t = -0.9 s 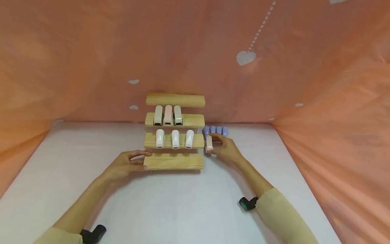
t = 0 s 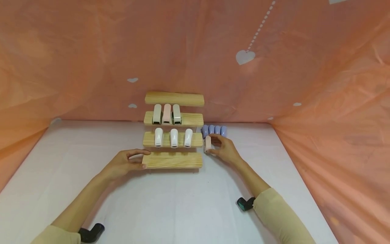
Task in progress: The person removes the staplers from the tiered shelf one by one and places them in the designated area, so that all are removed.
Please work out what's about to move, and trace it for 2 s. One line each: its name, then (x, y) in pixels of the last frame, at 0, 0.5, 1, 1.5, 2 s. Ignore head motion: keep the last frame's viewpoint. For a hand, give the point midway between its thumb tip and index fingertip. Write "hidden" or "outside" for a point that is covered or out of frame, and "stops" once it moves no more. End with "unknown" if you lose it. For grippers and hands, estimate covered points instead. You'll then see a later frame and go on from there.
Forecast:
right hand: (206, 143) (207, 132) (201, 120) (188, 115) (175, 113)

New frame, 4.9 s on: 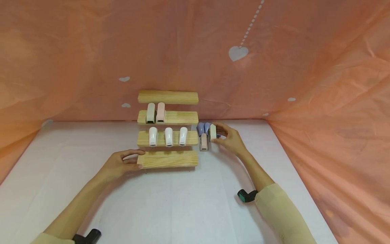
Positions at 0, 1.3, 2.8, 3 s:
cream mini stapler: (213, 133) (211, 142) stops
right hand: (210, 132) (207, 141) (190, 118) (185, 116)

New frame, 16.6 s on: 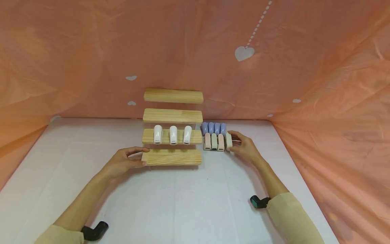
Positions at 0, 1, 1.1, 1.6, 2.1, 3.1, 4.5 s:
white mini stapler: (187, 135) (187, 135) (187, 135) (187, 135) (187, 135) (187, 135) (197, 138)
right hand: (225, 141) (225, 139) (225, 138) (217, 134) (205, 135) (189, 134) (194, 137)

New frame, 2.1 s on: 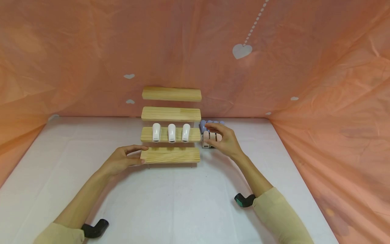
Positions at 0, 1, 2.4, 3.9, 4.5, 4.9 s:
white mini stapler: (186, 133) (186, 133) (196, 136) (211, 153) stops
right hand: (203, 133) (188, 132) (193, 135) (208, 153) (208, 154) (211, 147)

